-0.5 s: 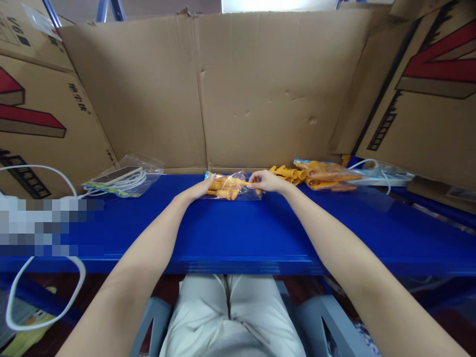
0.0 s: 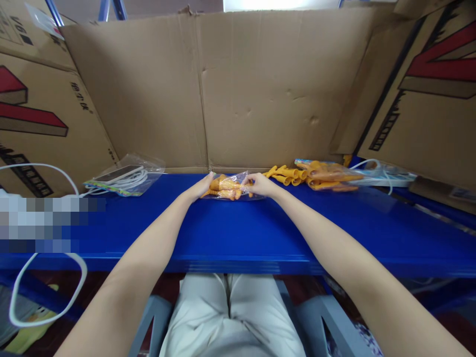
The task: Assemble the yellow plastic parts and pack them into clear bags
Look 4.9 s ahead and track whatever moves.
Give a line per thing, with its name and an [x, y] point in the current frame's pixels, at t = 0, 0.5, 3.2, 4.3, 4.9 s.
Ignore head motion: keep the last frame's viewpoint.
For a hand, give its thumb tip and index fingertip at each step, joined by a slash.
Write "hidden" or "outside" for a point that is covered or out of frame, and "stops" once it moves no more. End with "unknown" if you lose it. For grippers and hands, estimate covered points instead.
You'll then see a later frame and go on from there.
clear bag of yellow parts: [232, 185] [233, 186] [223, 189] [241, 200] [238, 203]
right hand: [243, 189]/[242, 188] [244, 181]/[248, 178] [245, 182]/[248, 186] [252, 182]/[253, 181] [249, 183]/[251, 181]

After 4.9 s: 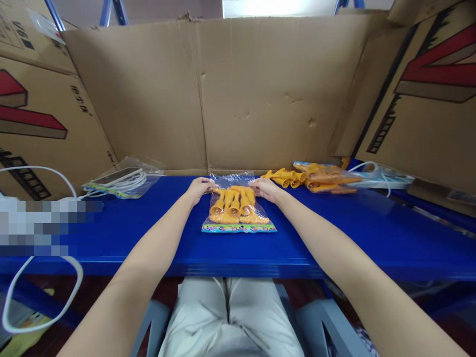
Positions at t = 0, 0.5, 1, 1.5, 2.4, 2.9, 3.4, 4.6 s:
clear bag of yellow parts: [237, 205] [235, 208] [228, 210] [227, 214] [319, 140] [327, 153] [334, 167] [334, 167]
left hand: [216, 185]/[211, 182] [212, 188]/[215, 188] [208, 184]/[213, 189] [215, 179]/[222, 183] [203, 178]/[210, 173] [205, 179]/[212, 174] [207, 180]/[212, 175] [174, 188]/[156, 186]
right hand: [248, 186]/[250, 184] [254, 190]/[252, 187] [242, 185]/[251, 187] [243, 193]/[241, 193] [322, 145]/[333, 141] unknown

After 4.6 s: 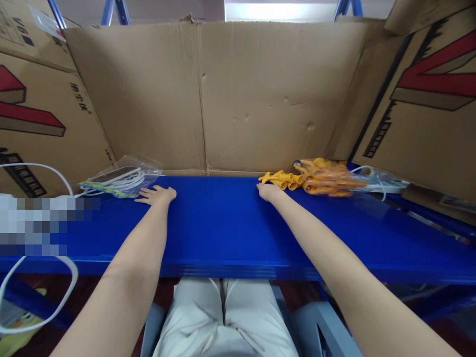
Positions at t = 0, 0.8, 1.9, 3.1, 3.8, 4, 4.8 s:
clear bag with colorful header: [125, 178] [151, 180] [199, 183] [218, 186] [206, 185] [207, 185] [196, 186]
yellow plastic part: hidden hidden [276, 179] [257, 169] [248, 191] [249, 190] [237, 194]
left hand: [172, 188]/[154, 185] [182, 189]/[170, 186] [198, 195]/[206, 195] [198, 194]/[201, 193] [193, 193]/[191, 187] [195, 189]/[193, 184] [223, 190]/[212, 189]
right hand: [261, 189]/[255, 187] [263, 189]/[257, 187] [272, 180]/[266, 175] [261, 173]/[261, 167] [252, 193]/[249, 189] [253, 194]/[253, 190] [247, 199]/[244, 194]

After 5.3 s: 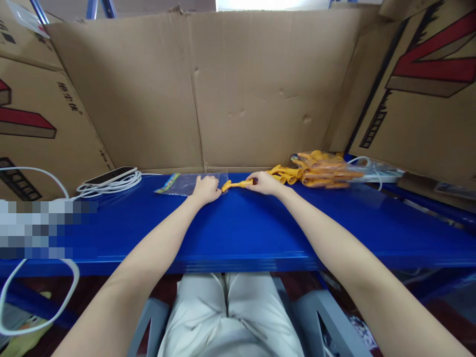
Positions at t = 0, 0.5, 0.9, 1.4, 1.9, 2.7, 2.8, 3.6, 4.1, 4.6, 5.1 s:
clear bag with colorful header: [193, 184] [212, 185] [219, 185] [233, 184] [240, 185] [236, 186] [236, 185] [222, 186] [217, 185] stops
yellow plastic part: [239, 184] [231, 189] [226, 190] [230, 188] [224, 189] [220, 189] [220, 189] [208, 189] [203, 188] stops
yellow plastic part: hidden hidden hidden hidden [272, 172] [272, 172] [272, 172] [272, 173] [268, 172] [244, 183] [241, 188]
left hand: [219, 189]/[217, 191] [219, 181]/[217, 182] [195, 176]/[191, 179] unknown
right hand: [246, 186]/[246, 184] [236, 192]/[235, 192] [233, 192]/[233, 193] [239, 191]/[239, 191] [235, 193]/[232, 189] [236, 195]/[229, 186] [236, 194]/[230, 186] [275, 174]/[273, 170] [271, 176]/[272, 174] [252, 187]/[249, 184] [250, 190]/[246, 188]

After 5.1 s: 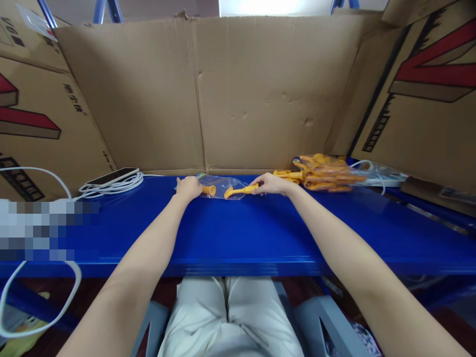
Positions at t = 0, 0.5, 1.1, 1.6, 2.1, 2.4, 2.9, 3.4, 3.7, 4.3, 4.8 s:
clear bag with colorful header: [219, 186] [223, 185] [226, 187] [238, 189] [238, 188] [237, 188] [236, 189] [231, 189] [229, 190] [218, 188] [218, 188]
yellow plastic part: [204, 189] [210, 190] [212, 193] [227, 195] [226, 194] [226, 194] [224, 193] [217, 195] [216, 196] [207, 195] [207, 195]
yellow plastic part: [242, 190] [240, 187] [243, 186] [234, 187] [233, 185] [234, 184] [231, 184] [222, 185] [221, 186] [212, 185] [212, 185]
left hand: [198, 185]/[198, 187] [205, 186]/[204, 190] [207, 186]/[204, 190] [220, 190]/[218, 196] [212, 182]/[217, 184] [212, 184]/[218, 187] [219, 187]/[222, 187] [212, 183]/[210, 185] [217, 185]/[217, 181] [206, 185]/[205, 180] [206, 185]/[208, 186]
right hand: [252, 193]/[247, 190] [247, 190]/[246, 189] [249, 192]/[247, 191] [240, 192]/[241, 186] [240, 189]/[242, 186] [241, 187]/[243, 185] [245, 175]/[242, 180] [238, 176]/[236, 183] [242, 173]/[236, 177] [270, 179]/[269, 170] [278, 180]/[280, 174]

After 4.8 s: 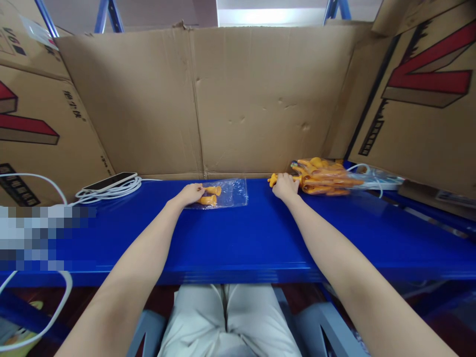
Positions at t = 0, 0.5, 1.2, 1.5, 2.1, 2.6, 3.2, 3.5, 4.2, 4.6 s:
clear bag with colorful header: [216, 193] [216, 193] [215, 193] [215, 193] [218, 195] [223, 197] [221, 197] [223, 195] [226, 195] [227, 195]
yellow plastic part: [283, 180] [282, 183] [247, 183] [238, 193] [240, 194] [245, 190] [238, 191] [225, 191] stops
left hand: [204, 189]/[206, 191] [208, 191]/[208, 193] [206, 190]/[207, 191] [206, 190]/[207, 192] [209, 192]/[209, 187] [214, 193]/[214, 193] [206, 186]/[205, 188] unknown
right hand: [276, 185]/[278, 178] [280, 184]/[280, 182] [246, 178]/[247, 178] [245, 186]/[245, 180] [248, 199]/[249, 199] [253, 191]/[253, 191] [245, 191]/[245, 192] [239, 193]/[237, 191] [234, 200]/[228, 199] [234, 203]/[223, 204]

